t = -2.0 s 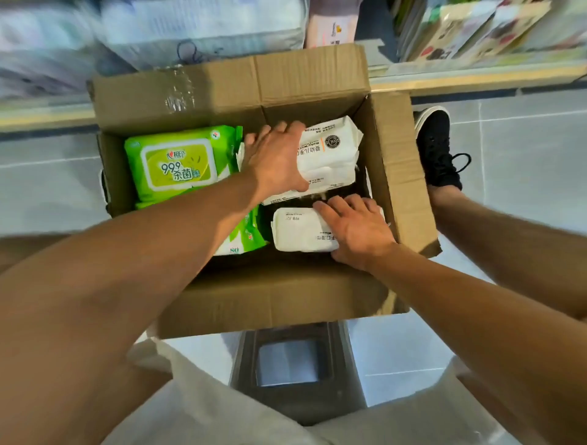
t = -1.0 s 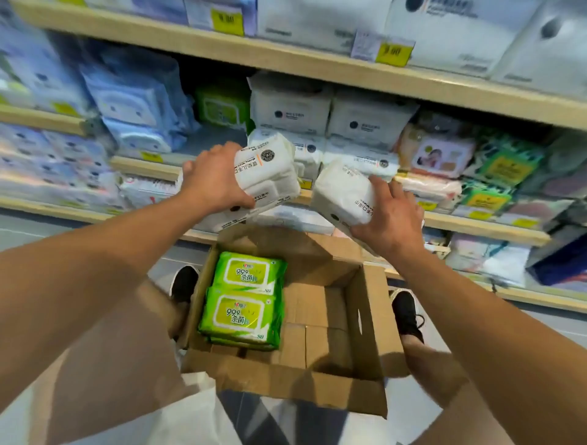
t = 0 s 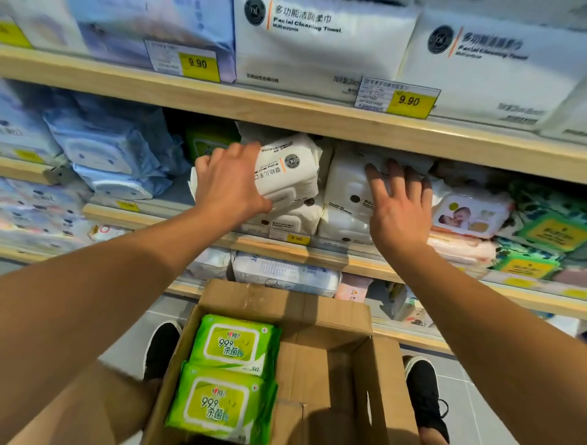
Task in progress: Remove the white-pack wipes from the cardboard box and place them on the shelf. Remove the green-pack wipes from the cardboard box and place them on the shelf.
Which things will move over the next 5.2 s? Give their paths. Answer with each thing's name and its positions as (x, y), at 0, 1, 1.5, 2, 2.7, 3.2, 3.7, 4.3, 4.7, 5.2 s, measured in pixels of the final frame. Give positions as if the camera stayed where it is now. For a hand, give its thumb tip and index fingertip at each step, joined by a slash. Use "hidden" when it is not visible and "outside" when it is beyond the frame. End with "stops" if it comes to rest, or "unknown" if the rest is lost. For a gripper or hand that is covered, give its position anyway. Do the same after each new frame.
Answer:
white wipes pack: (261, 174) (287, 172) stops
green wipes pack: (220, 404) (220, 404) (220, 404) (220, 404) (211, 425) (276, 418) (322, 398) (318, 374) (280, 316) (163, 214)
green wipes pack: (234, 345) (234, 345) (234, 345) (234, 345) (234, 345) (236, 344) (230, 360) (227, 364) (164, 336) (80, 279)
left hand: (273, 206)/(256, 155) (301, 183)/(291, 173) (251, 299)/(247, 257) (210, 401)/(217, 354) (179, 424)/(189, 396) (228, 368)/(234, 332) (241, 389)/(246, 346) (237, 403)/(254, 337) (176, 374)/(182, 292) (100, 299)/(86, 232)
right hand: (385, 212)/(375, 169) (368, 226)/(375, 176) (281, 315)/(293, 265) (239, 419)/(245, 365) outside/(223, 378) outside/(274, 376) (313, 425)/(337, 371) (310, 406)/(338, 352) (275, 347)/(309, 291) (173, 243)/(193, 184)

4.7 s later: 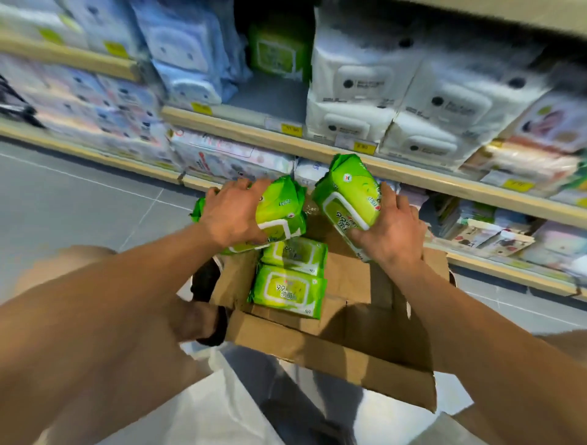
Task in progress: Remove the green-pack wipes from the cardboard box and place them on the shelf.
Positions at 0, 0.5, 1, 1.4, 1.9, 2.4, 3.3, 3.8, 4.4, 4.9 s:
green wipes pack: (356, 204) (255, 102) (250, 68) (258, 83) (264, 77) (264, 77) (264, 77) (269, 82) stops
green wipes pack: (252, 216) (182, 164) (196, 133) (195, 131) (206, 83) (267, 43) (274, 49) (273, 44) (273, 40) (272, 33)
left hand: (267, 241)/(269, 178) (202, 179)/(187, 120) (214, 147)/(206, 94) (209, 146)/(205, 91) (218, 112)/(220, 41) (268, 63)/(293, 2) (276, 88)/(245, 78) (269, 45)/(248, 70) (274, 33)/(266, 69) (277, 35)/(264, 82)
right hand: (349, 230)/(382, 186) (262, 134)/(281, 76) (265, 96)/(262, 43) (269, 104)/(269, 56) (297, 109)/(288, 65) (323, 107)/(327, 48) (316, 104)/(327, 49) stops

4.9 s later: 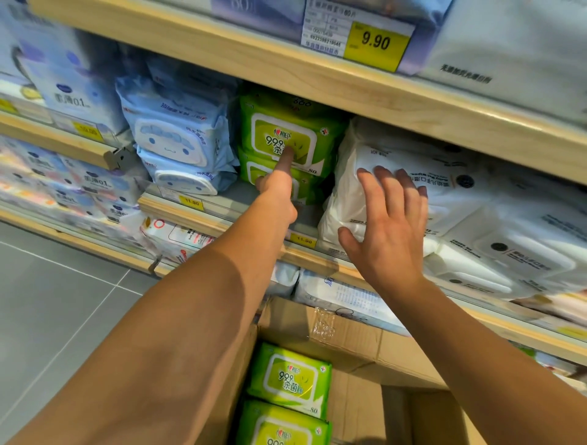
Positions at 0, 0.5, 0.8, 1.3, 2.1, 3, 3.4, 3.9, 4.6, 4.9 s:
green wipes pack: (283, 428) (283, 428) (283, 428) (282, 443) outside (362, 439) (385, 409) (316, 302) (267, 192) (264, 198)
green wipes pack: (290, 380) (290, 380) (290, 380) (290, 380) (290, 380) (290, 412) (291, 391) (174, 357) (167, 264) (169, 266)
left hand: (297, 139)/(270, 176) (294, 309)/(279, 262) (287, 421)/(286, 362) outside/(283, 405) outside/(313, 415) (311, 444)/(313, 373) (313, 430)/(317, 336) (211, 381)/(202, 277) (202, 277)/(181, 208) (205, 278)/(183, 207)
right hand: (345, 227)/(366, 172) (323, 343)/(338, 289) (313, 437)/(320, 377) outside/(318, 421) outside/(327, 440) outside/(387, 421) outside/(419, 404) (309, 358)/(352, 285) (273, 216)/(275, 164) (272, 222)/(274, 173)

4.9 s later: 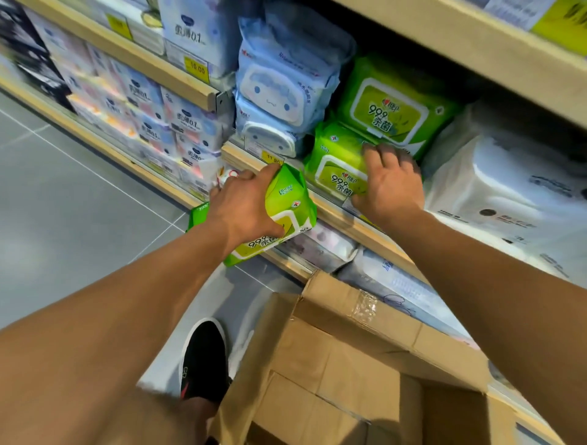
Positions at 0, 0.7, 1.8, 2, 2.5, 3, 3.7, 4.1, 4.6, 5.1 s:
white wipes pack: (509, 195) (509, 195) (509, 195) (509, 195) (509, 195) (509, 195) (509, 195) (511, 195) (493, 190) (519, 192)
green wipes pack: (349, 170) (359, 181) stops
green wipes pack: (257, 216) (400, 126) (376, 126) (373, 125) (379, 124) (381, 124) (395, 129) stops
left hand: (285, 235)/(276, 162) (417, 154)/(410, 124) (355, 139)/(374, 89) (351, 136)/(373, 82) (360, 170)/(380, 90) (370, 140)/(375, 88) (513, 235)/(541, 172) (560, 251)/(571, 202) (523, 228)/(554, 182) outside/(567, 208)
right hand: (353, 196)/(368, 147) (481, 212)/(517, 164) (411, 153)/(422, 111) (411, 145)/(416, 105) (422, 154)/(426, 109) (411, 158)/(421, 101) (549, 280)/outside outside outside outside

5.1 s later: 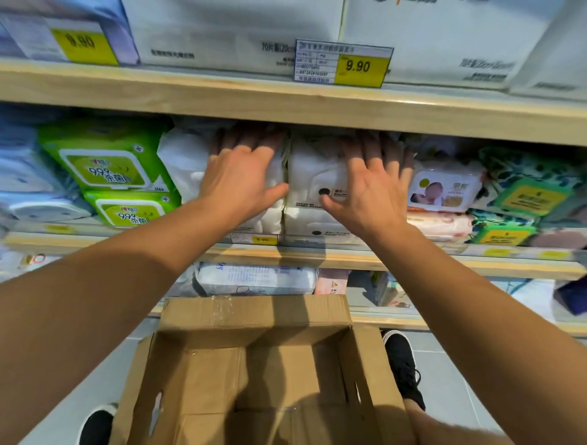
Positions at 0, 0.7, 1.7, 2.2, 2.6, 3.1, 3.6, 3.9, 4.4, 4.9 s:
left hand: (285, 181)/(260, 162) (321, 182)/(310, 164) (238, 188)/(230, 142) (251, 222)/(250, 153) (253, 215)/(250, 149) (272, 209)/(254, 140) (307, 216)/(298, 157) (396, 251)/(399, 196) (411, 322)/(412, 281) (405, 321)/(411, 286)
right hand: (322, 191)/(353, 168) (358, 192)/(373, 148) (295, 204)/(304, 144) (318, 222)/(321, 157) (321, 221)/(323, 153) (307, 220)/(321, 149) (352, 238)/(365, 171) (438, 278)/(458, 218) (440, 328)/(446, 282) (429, 323)/(435, 285)

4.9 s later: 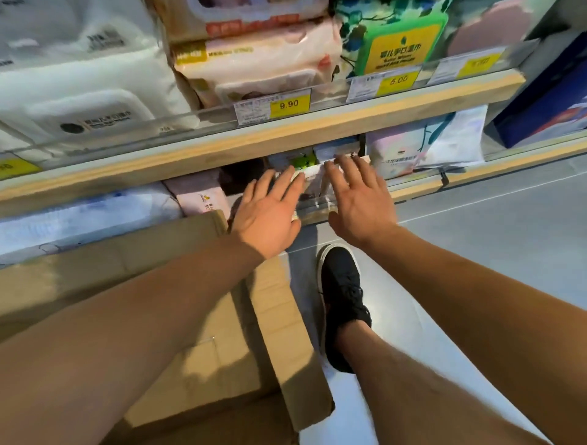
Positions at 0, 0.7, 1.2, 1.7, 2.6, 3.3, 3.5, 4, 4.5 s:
small cream printed packet: (301, 186) (297, 187) (302, 182) (293, 186) (294, 178) (303, 174) (301, 174) (298, 176) (295, 178)
small cream printed packet: (344, 176) (342, 174) (341, 178) (329, 178) (342, 171) (343, 174) (343, 174) (340, 175) (338, 169)
left hand: (299, 217)/(299, 170) (288, 188)/(293, 177) (298, 180)/(299, 168) (284, 174)/(282, 168) (313, 224)/(306, 177) (329, 201)/(334, 151) (330, 193)/(333, 147) (321, 194)/(328, 149) (303, 229)/(302, 181)
right hand: (329, 211)/(331, 158) (348, 186)/(346, 156) (333, 186)/(331, 158) (313, 169)/(323, 161) (317, 217)/(334, 163) (337, 203)/(361, 160) (334, 202)/(358, 160) (336, 206)/(358, 159) (330, 222)/(337, 166)

